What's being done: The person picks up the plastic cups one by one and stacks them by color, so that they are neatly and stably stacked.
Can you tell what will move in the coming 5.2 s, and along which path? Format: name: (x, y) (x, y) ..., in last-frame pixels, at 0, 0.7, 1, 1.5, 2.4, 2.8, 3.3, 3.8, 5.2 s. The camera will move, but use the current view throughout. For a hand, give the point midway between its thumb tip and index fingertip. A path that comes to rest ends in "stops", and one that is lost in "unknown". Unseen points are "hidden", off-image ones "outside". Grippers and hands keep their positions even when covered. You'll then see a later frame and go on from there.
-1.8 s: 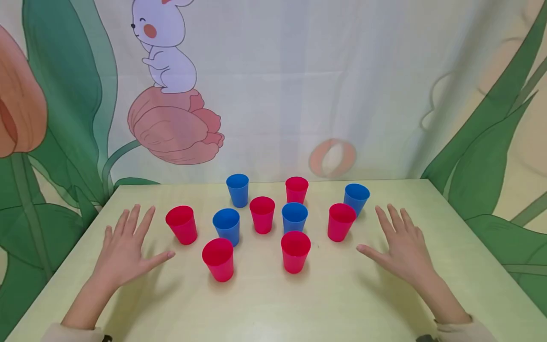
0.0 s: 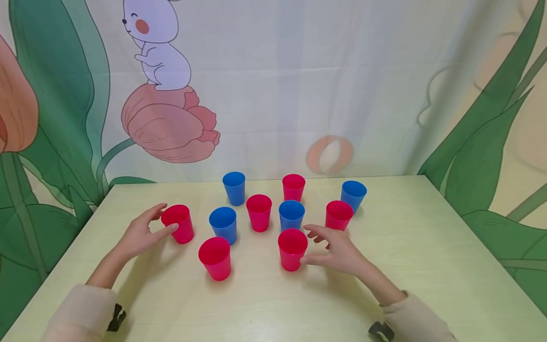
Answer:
red plastic cup: (292, 250) (292, 250) (292, 250) (291, 249) (285, 237) (283, 231) (277, 226) (271, 218) (236, 190)
right hand: (299, 237) (294, 237) (293, 237) (292, 236) (287, 225) (285, 221) (280, 216) (276, 209) (244, 182)

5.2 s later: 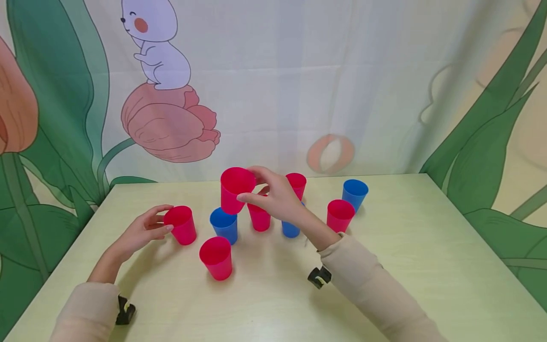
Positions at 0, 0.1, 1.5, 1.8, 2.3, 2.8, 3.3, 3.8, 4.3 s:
red plastic cup: (237, 190) (233, 188) (197, 183) (190, 185) (181, 189) (176, 194) (176, 201) (176, 209) (178, 216)
right hand: (244, 182) (241, 180) (207, 175) (200, 177) (191, 181) (185, 186) (184, 193) (185, 201) (187, 206)

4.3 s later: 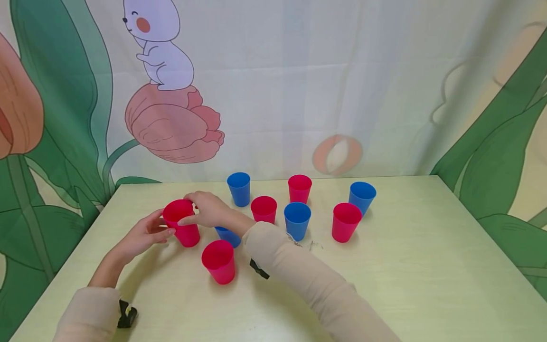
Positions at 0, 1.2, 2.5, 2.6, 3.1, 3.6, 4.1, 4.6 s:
right hand: (190, 208) (197, 207) (221, 232) (222, 236) (226, 245) stops

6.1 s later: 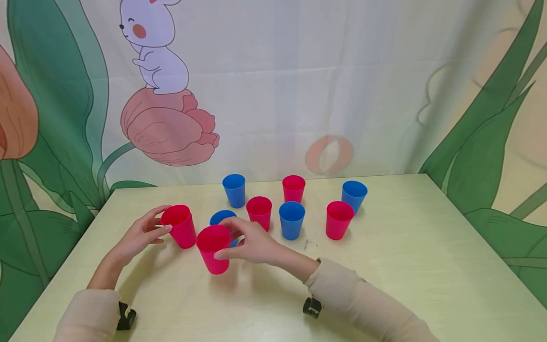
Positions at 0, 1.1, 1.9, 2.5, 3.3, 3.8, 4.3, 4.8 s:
red plastic cup: (215, 250) (201, 224) (188, 205) (180, 192) (175, 197) (175, 204) (175, 210) (177, 216)
right hand: (221, 236) (210, 212) (199, 194) (190, 182) (185, 188) (185, 196) (184, 201) (185, 208)

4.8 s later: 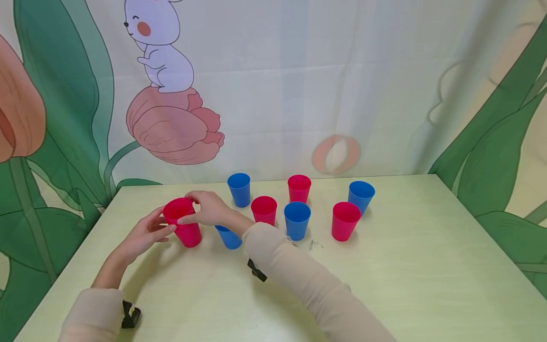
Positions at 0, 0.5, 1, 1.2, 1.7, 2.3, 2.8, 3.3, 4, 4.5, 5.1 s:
right hand: (189, 207) (195, 206) (206, 208) (213, 207) (234, 207) (264, 211) (289, 216) (319, 214) (346, 209) stops

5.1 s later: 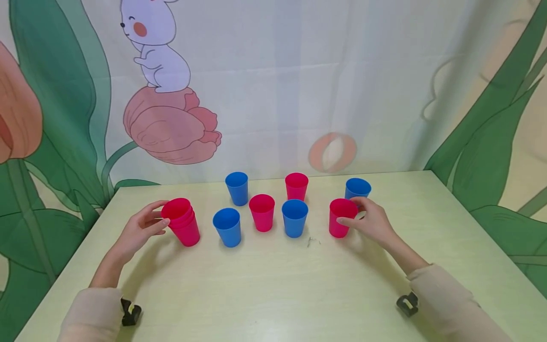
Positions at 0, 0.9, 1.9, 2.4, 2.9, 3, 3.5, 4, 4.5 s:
red plastic cup: (343, 218) (332, 225) (305, 221) (292, 217) (276, 211) (273, 209) (256, 201) (238, 194) (222, 189)
right hand: (339, 206) (330, 212) (306, 208) (293, 204) (279, 198) (276, 196) (260, 191) (244, 182) (229, 177)

